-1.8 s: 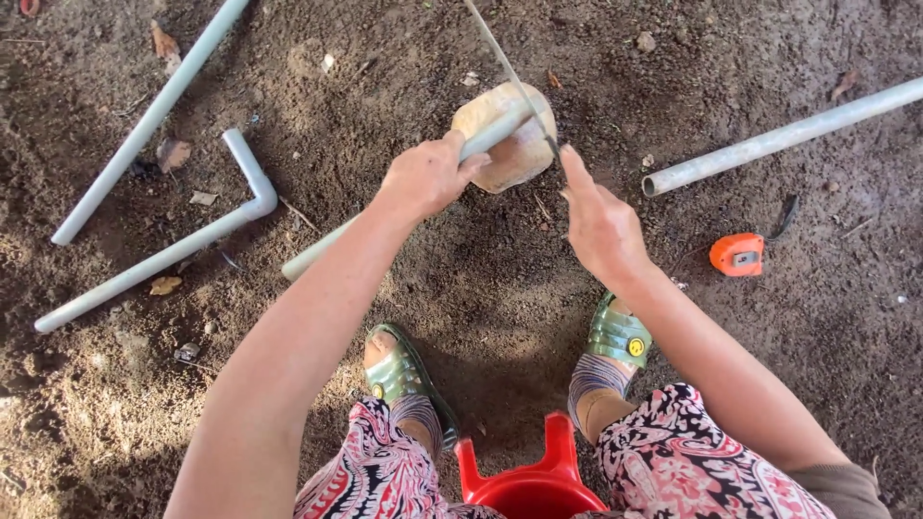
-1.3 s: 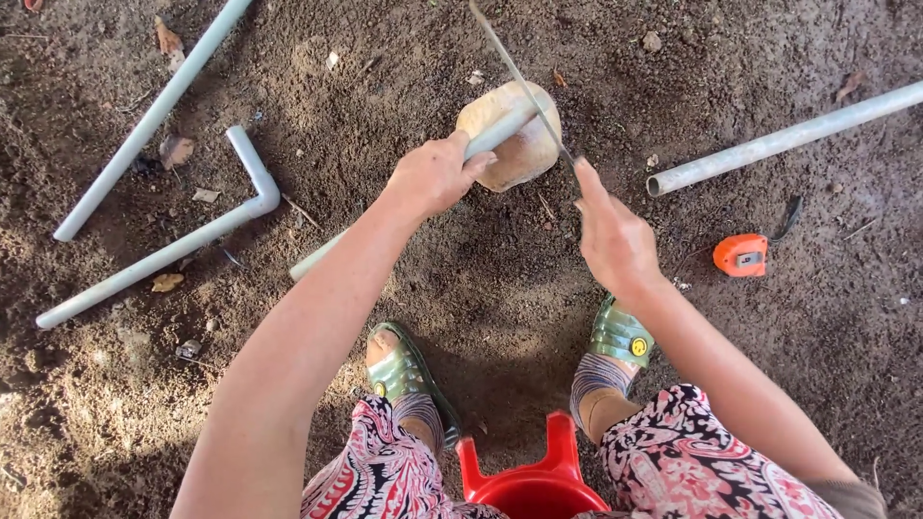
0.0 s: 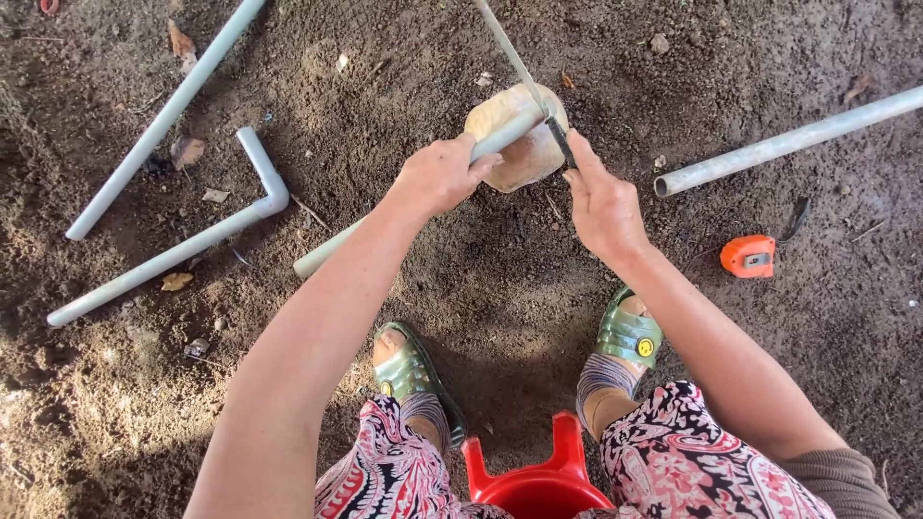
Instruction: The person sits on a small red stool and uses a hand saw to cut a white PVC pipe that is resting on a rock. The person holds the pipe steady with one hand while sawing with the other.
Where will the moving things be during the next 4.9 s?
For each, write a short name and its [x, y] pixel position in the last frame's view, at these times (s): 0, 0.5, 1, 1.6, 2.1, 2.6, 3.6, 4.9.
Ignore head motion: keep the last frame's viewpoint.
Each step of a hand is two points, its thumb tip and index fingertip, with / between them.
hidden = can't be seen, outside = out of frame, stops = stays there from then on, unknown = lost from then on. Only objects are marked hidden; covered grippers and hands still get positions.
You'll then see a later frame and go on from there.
hand saw with black handle: [525, 78] [555, 130] [533, 96] [519, 78] [563, 139] [558, 137] [630, 124] outside
short straight white PVC pipe: [480, 148] [484, 149] [480, 149] [481, 150] [475, 151] [481, 151] [478, 148] [230, 425]
left hand: [494, 157]/[470, 165] [494, 159]/[472, 165] [495, 163]/[472, 162] [496, 165]/[471, 165] [488, 166]/[468, 149] [496, 160]/[475, 164] [486, 163]/[470, 157] [413, 263]/[417, 206]
right hand: [565, 178]/[565, 134] [597, 231]/[595, 193] [579, 191]/[573, 153] [569, 179]/[566, 141] [613, 236]/[615, 195] [606, 238]/[603, 191] [659, 252]/[671, 205] outside

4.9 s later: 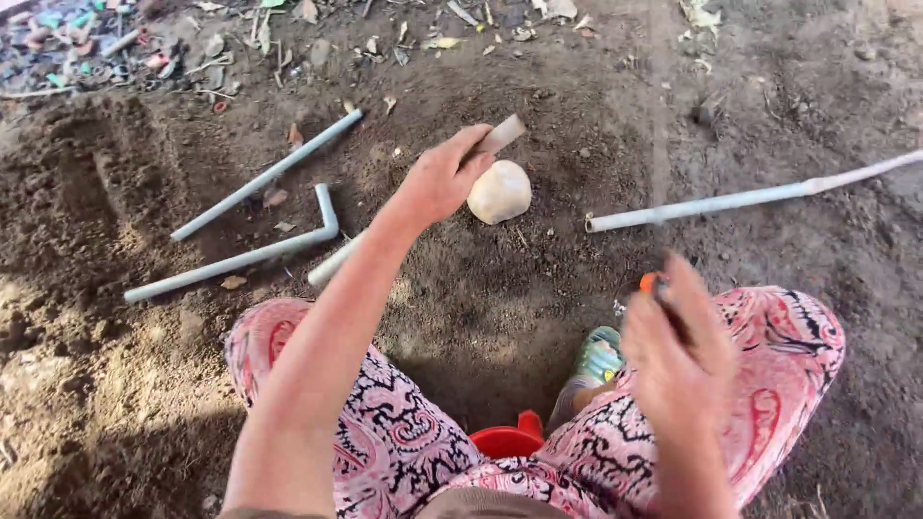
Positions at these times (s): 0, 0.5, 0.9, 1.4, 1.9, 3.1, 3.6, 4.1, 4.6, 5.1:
hand saw with black handle: [659, 180] [500, 192] [498, 202] [509, 176] [525, 178] [526, 167] [532, 172] [513, 179] [528, 186] [533, 180]
short straight white PVC pipe: [350, 249] [364, 235] [372, 227] [397, 236] [405, 231] [398, 228] [406, 233] [388, 224] [405, 242] [410, 234]
left hand: [486, 159]/[492, 135] [467, 171]/[462, 167] [477, 172]/[467, 174] [506, 196]/[491, 193] [519, 205]/[498, 200] [521, 209]/[498, 209] [524, 221]/[506, 212] [499, 182]/[478, 186] [525, 210]/[497, 218] [528, 224]/[502, 223]
right hand: [633, 315]/[659, 256] [544, 278]/[543, 256] [539, 285]/[540, 263] [541, 262]/[537, 246] [553, 261]/[547, 243] [547, 257]/[541, 243] [550, 262]/[546, 247] [545, 268]/[538, 253] [549, 271]/[546, 258] [551, 259]/[551, 244]

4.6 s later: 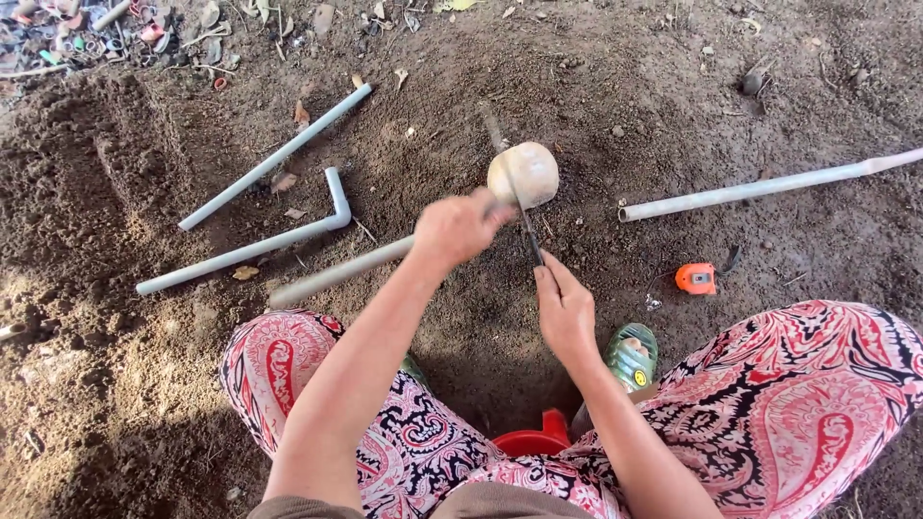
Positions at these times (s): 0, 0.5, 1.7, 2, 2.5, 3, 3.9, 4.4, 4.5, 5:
hand saw with black handle: [513, 187] [519, 182] [510, 188] [502, 206] [505, 207] [503, 205] [502, 203] [501, 200] [515, 180] [522, 180]
short straight white PVC pipe: [392, 251] [398, 243] [390, 236] [373, 235] [376, 236] [373, 241] [375, 238] [373, 241] [399, 246] [407, 246]
left hand: [512, 212]/[485, 221] [517, 226]/[491, 226] [497, 201]/[481, 197] [478, 194]/[461, 187] [480, 200]/[467, 197] [478, 192]/[462, 188] [481, 195]/[463, 191] [477, 191]/[466, 188] [510, 223]/[498, 208] [516, 222]/[506, 206]
right hand: [540, 273]/[537, 260] [541, 261]/[540, 245] [534, 276]/[537, 256] [537, 289]/[537, 269] [537, 291]/[535, 269] [536, 290]/[533, 268] [538, 280]/[540, 258] [531, 289]/[530, 265] [539, 259]/[539, 239] [549, 261]/[543, 253]

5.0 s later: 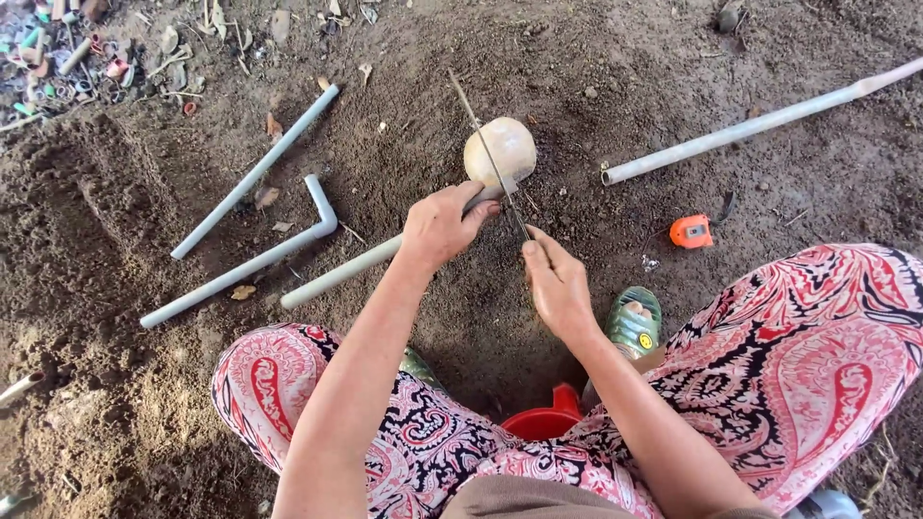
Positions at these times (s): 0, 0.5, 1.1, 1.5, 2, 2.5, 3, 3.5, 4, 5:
hand saw with black handle: [492, 163] [495, 179] [500, 192] [526, 176] [533, 136] [530, 137] [530, 138] [529, 137] [522, 123] [531, 145]
short straight white PVC pipe: [388, 248] [374, 241] [385, 249] [411, 223] [430, 180] [439, 185] [438, 192] [440, 188] stops
left hand: [495, 207]/[484, 192] [473, 180]/[461, 174] [494, 210]/[476, 201] [509, 185]/[498, 176] [520, 151]/[509, 139] [519, 147]/[506, 133] [507, 171]/[492, 132] [500, 176]/[496, 141] [506, 174]/[493, 141] [494, 176]/[490, 132]
right hand: [532, 243]/[526, 235] [544, 269]/[539, 250] [533, 266]/[534, 248] [556, 245]/[553, 233] [564, 198]/[568, 191] [558, 193]/[564, 204] [554, 199]/[562, 210] [551, 204]/[562, 213] [553, 180]/[555, 165] [567, 209]/[569, 189]

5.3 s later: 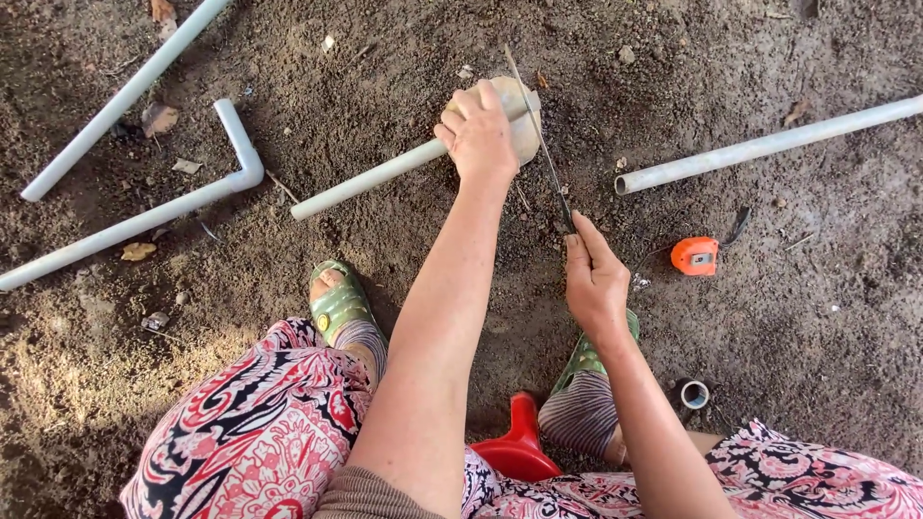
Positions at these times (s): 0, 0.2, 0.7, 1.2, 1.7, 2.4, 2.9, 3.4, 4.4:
hand saw with black handle: [542, 141] [537, 128] [541, 137] [530, 105] [536, 127] [539, 135] [525, 94] [518, 84] [517, 72]
right hand: [571, 241]/[576, 213] [569, 223]/[572, 198] [570, 234]/[572, 208] [560, 200]/[566, 173] [568, 225]/[571, 198] [569, 237]/[570, 212] [556, 193]/[563, 170] [551, 174]/[556, 152] [546, 156]/[550, 134]

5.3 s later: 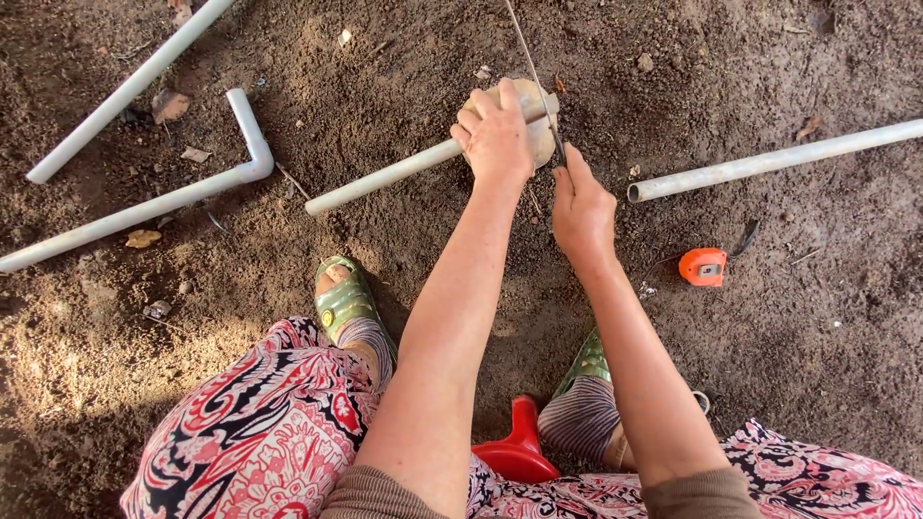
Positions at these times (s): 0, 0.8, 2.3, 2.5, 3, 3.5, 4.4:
hand saw with black handle: [535, 78] [535, 83] [560, 165] [547, 114] [552, 133] [532, 69] [535, 72]
right hand: [562, 172]/[571, 148] [560, 180]/[571, 154] [576, 267]/[589, 238] [567, 211]/[576, 186] [567, 237]/[581, 212] [556, 164]/[562, 139] [554, 172]/[564, 146]

